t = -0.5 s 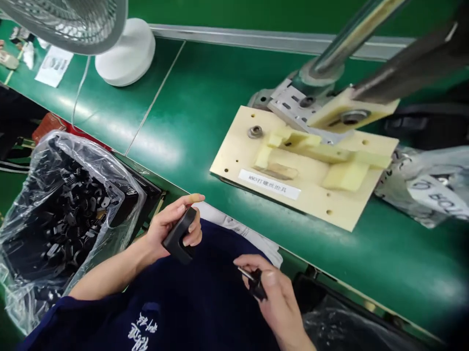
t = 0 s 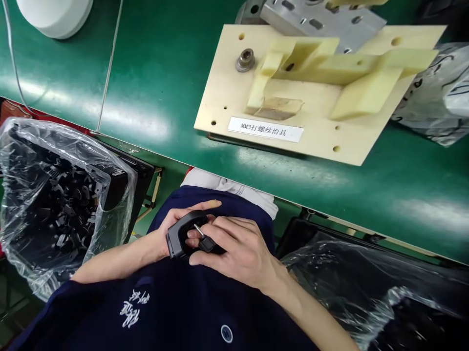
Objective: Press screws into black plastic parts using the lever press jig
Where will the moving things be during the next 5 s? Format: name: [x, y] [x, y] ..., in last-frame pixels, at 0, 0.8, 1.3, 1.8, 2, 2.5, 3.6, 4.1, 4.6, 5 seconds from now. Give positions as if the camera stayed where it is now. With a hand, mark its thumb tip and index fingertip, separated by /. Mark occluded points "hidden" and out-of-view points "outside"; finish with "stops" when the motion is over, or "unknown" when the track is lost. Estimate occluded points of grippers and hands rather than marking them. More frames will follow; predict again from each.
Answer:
black L-shaped plastic bracket: [180, 231] [182, 234] [187, 242] [223, 219] [224, 216] [304, 153] [300, 76] [322, 88] stops
black knob with metal screw shaft: [209, 243] [211, 237] [207, 244] [226, 230] [228, 227] [294, 154] [294, 79] [288, 92] stops
left hand: [202, 218]/[220, 203] [201, 209]/[218, 200] [202, 212]/[229, 216] [210, 228]/[216, 190] [215, 234]/[228, 197] [282, 162]/[379, 97] [301, 83]/[325, 24] [214, 120]/[210, 85] [191, 101]/[186, 82] [186, 112]/[171, 88]
right hand: [187, 258]/[199, 228] [190, 258]/[210, 229] [200, 251]/[205, 219] [213, 243]/[232, 213] [217, 236]/[231, 206] [318, 158]/[348, 125] [332, 72]/[304, 71] [399, 130]/[385, 110] outside/[465, 92] outside

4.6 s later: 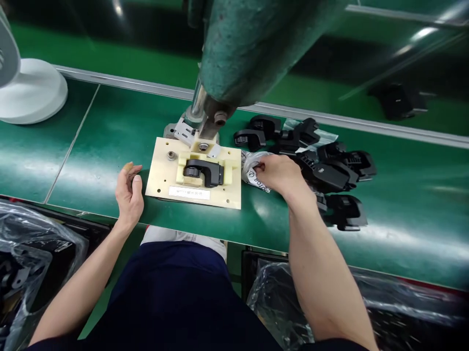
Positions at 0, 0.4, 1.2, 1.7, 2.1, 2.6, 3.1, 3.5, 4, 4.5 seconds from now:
small metal fastener: hidden [279, 168] [204, 214] [199, 217] [196, 220] [193, 224] [185, 218] [203, 179] [194, 156] [196, 155]
left hand: [138, 174]/[134, 161] [134, 182]/[123, 168] [207, 214]/[201, 200] [200, 214]/[196, 194] [193, 219]/[201, 193] [189, 223]/[194, 207] [184, 222]/[189, 208] [178, 187]/[182, 174] [179, 159]/[190, 137] [185, 155]/[196, 128]
right hand: [259, 169]/[254, 172] [277, 170]/[273, 170] [207, 214]/[206, 211] [203, 218]/[200, 216] [199, 219]/[196, 221] [200, 225]/[190, 236] [187, 219]/[184, 225] [201, 179]/[194, 186] [190, 162]/[192, 155] [193, 160]/[195, 155]

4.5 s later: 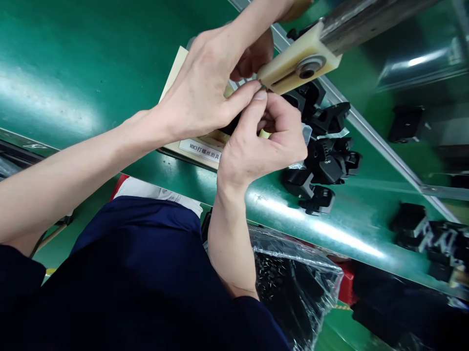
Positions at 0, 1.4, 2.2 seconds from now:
left hand: [253, 79]/[304, 16] [263, 82]/[295, 47] [261, 77]/[315, 7]
right hand: [261, 94]/[245, 91] [275, 79]/[260, 112] [279, 79]/[252, 113]

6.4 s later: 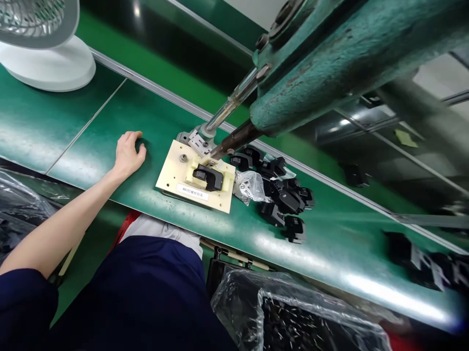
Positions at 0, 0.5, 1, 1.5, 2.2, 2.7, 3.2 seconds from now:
black L-shaped plastic bracket: [211, 176] [211, 176] [229, 181] [206, 204] [216, 218] [214, 220] [211, 234]
black knob with metal screw shaft: [200, 175] [200, 175] [212, 179] [196, 209] [205, 207] [208, 208] [204, 220]
left hand: [142, 146]/[143, 136] [139, 146]/[143, 137] [158, 170]/[161, 160] [192, 201]/[185, 179] [204, 218]/[210, 192] [201, 216]/[209, 192] [194, 220]/[199, 195]

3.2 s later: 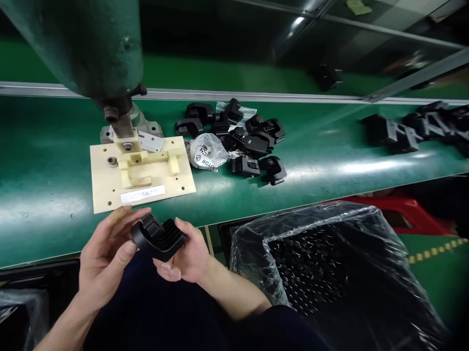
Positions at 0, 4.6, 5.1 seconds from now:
black L-shaped plastic bracket: hidden outside [28, 278]
left hand: [131, 239]/[125, 206] outside [8, 307]/[34, 322]

